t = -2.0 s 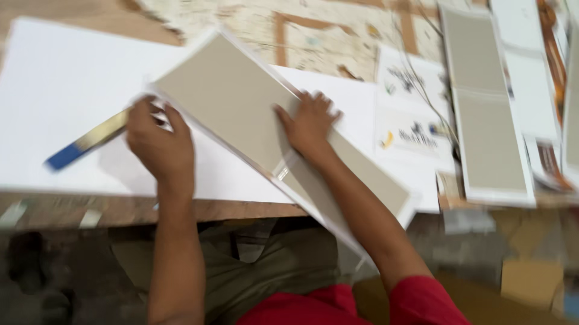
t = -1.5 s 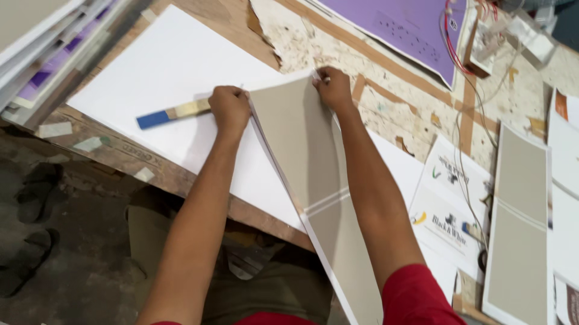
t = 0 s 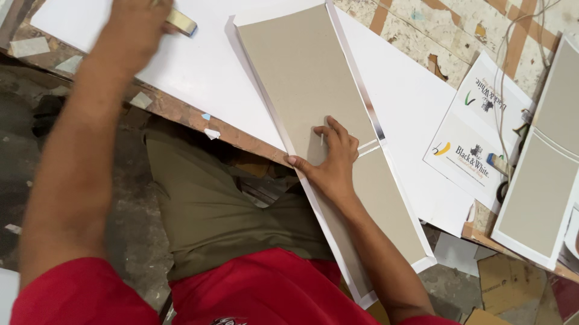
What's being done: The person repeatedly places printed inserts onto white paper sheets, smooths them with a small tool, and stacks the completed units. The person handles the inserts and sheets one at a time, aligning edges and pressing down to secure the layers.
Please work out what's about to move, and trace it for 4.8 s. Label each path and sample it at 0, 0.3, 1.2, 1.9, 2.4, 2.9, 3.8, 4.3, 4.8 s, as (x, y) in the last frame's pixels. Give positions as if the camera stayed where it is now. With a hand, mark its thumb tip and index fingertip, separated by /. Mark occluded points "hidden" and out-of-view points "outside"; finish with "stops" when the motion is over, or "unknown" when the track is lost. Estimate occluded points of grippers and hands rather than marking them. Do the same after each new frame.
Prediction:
grey two-panel board with printed cover: (333, 149) (335, 152) (335, 161) (332, 163) (280, 88) (297, 85) (267, 44) (262, 37) (269, 42)
flat smoothing tool with blue handle: (174, 18) (229, 116) (250, 147) (280, 33) (300, 41) (394, 167) (328, 194) (364, 102) (387, 68)
left hand: (166, 27)/(165, 10) (214, 125)/(246, 109) (263, 149)/(268, 132) (294, 37)/(308, 10) (310, 59)/(306, 41) (402, 163)/(407, 151) (340, 197)/(355, 177) (379, 120)/(393, 126) (410, 79)/(423, 76)
right hand: (287, 162)/(316, 133) (292, 164)/(317, 131) (301, 178)/(328, 131) (362, 160)/(375, 147) (396, 129)/(420, 115) (399, 190)/(403, 184) (371, 154)/(381, 145) (337, 188)/(352, 174) (340, 183)/(354, 171)

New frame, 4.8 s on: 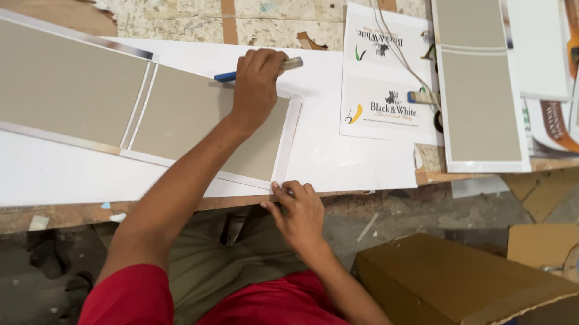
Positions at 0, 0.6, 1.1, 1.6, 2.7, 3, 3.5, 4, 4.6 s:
grey two-panel board with printed cover: (140, 104) (137, 102) (137, 103) (144, 113) (151, 117) (181, 137) (207, 165) (216, 164) (228, 166)
flat smoothing tool with blue handle: (259, 70) (258, 128) (242, 175) (238, 211) (202, 149) (125, 156) outside stops
left hand: (283, 71)/(292, 62) (277, 145)/(293, 138) (261, 192)/(276, 177) (260, 234)/(269, 226) (218, 133)/(220, 110) outside (101, 160)/(88, 157) (83, 161)/(47, 157) (84, 164)/(57, 164)
right hand: (263, 200)/(272, 182) (264, 201)/(272, 187) (279, 201)/(292, 187) (276, 151)/(284, 126) (297, 168)/(293, 156) (307, 174)/(318, 163) (174, 119)/(166, 93) (118, 73)/(104, 69) (123, 78)/(107, 67)

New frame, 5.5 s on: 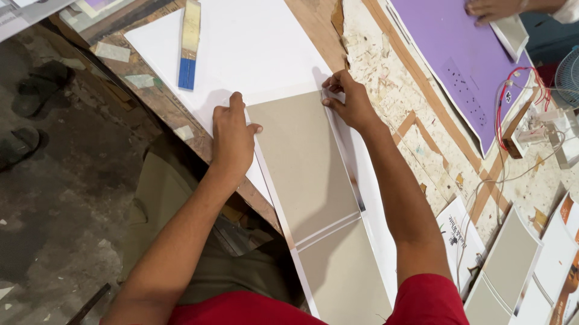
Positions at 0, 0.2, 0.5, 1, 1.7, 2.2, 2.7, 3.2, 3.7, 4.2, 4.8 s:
grey two-panel board with printed cover: (321, 217) (323, 216) (323, 215) (323, 221) (319, 218) (321, 218) (320, 218) (316, 217) (317, 219) (321, 226) (319, 231)
left hand: (255, 129)/(240, 99) (255, 129)/(242, 106) (254, 129)/(241, 105) (256, 125)/(243, 102) (244, 110)/(242, 104) (251, 114)/(245, 102) (254, 113)/(246, 90) (271, 123)/(275, 86) (266, 118)/(276, 97) (260, 138)/(266, 133) (258, 132)/(271, 111)
right hand: (322, 103)/(332, 88) (322, 104)/(332, 90) (321, 104)/(332, 90) (329, 96)/(337, 91) (336, 92)/(321, 81) (335, 94)/(324, 88) (329, 88)/(329, 87) (337, 85)/(336, 83) (319, 109)/(318, 91) (344, 117)/(331, 105) (300, 118)/(305, 95)

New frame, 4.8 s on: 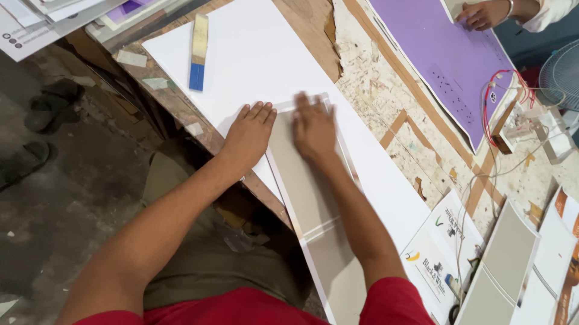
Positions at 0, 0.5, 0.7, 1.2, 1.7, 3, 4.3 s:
grey two-panel board with printed cover: (324, 221) (331, 218) (338, 185) (333, 196) (334, 183) (334, 185) (335, 191)
flat smoothing tool with blue handle: (198, 52) (198, 52) (190, 42) (243, 99) (250, 127) (236, 101) (266, 77)
left hand: (261, 132)/(270, 113) (260, 143)/(258, 137) (208, 59)/(178, 47) (252, 97)/(261, 91) (251, 134)/(251, 121) (242, 113)/(257, 115) (273, 78)/(285, 68)
right hand: (298, 116)/(300, 97) (293, 124)/(307, 106) (276, 131)/(279, 106) (289, 119)/(304, 99) (292, 115)/(305, 97) (290, 118)/(302, 96) (294, 119)/(306, 100)

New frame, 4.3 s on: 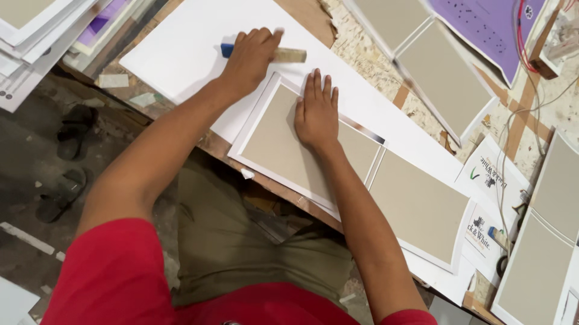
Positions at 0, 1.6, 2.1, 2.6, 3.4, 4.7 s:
grey two-panel board with printed cover: (355, 172) outside outside (18, 29) stops
flat smoothing tool with blue handle: (264, 53) (219, 62) stops
grey two-panel board with printed cover: (416, 45) (416, 45) (416, 45) (416, 45) (418, 62) (329, 192)
left hand: (272, 54)/(283, 40) outside outside outside (299, 14)/(287, 8) (266, 88)/(244, 66)
right hand: (302, 97)/(313, 71) (365, 212)/(387, 160) (333, 150)/(340, 134) (343, 145)/(356, 129) (357, 144)/(372, 133) (329, 60)/(329, 41)

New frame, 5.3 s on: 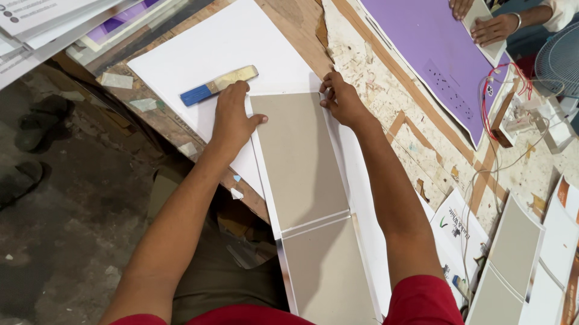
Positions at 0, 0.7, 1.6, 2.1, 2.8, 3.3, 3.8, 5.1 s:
grey two-panel board with printed cover: (312, 212) (312, 212) (330, 205) (330, 211) (325, 221) (325, 216) (328, 217) (335, 232)
left hand: (266, 120)/(249, 91) (266, 119)/(247, 81) (262, 116)/(255, 87) (258, 118)/(245, 92) (252, 124)/(224, 90) (259, 122)/(227, 86) (265, 127)/(263, 106) (268, 154)/(269, 140)
right hand: (324, 103)/(324, 83) (322, 104)/(324, 82) (325, 100)/(320, 83) (323, 102)/(319, 85) (319, 108)/(327, 78) (324, 93)/(322, 76) (326, 114)/(319, 94) (290, 135)/(280, 117)

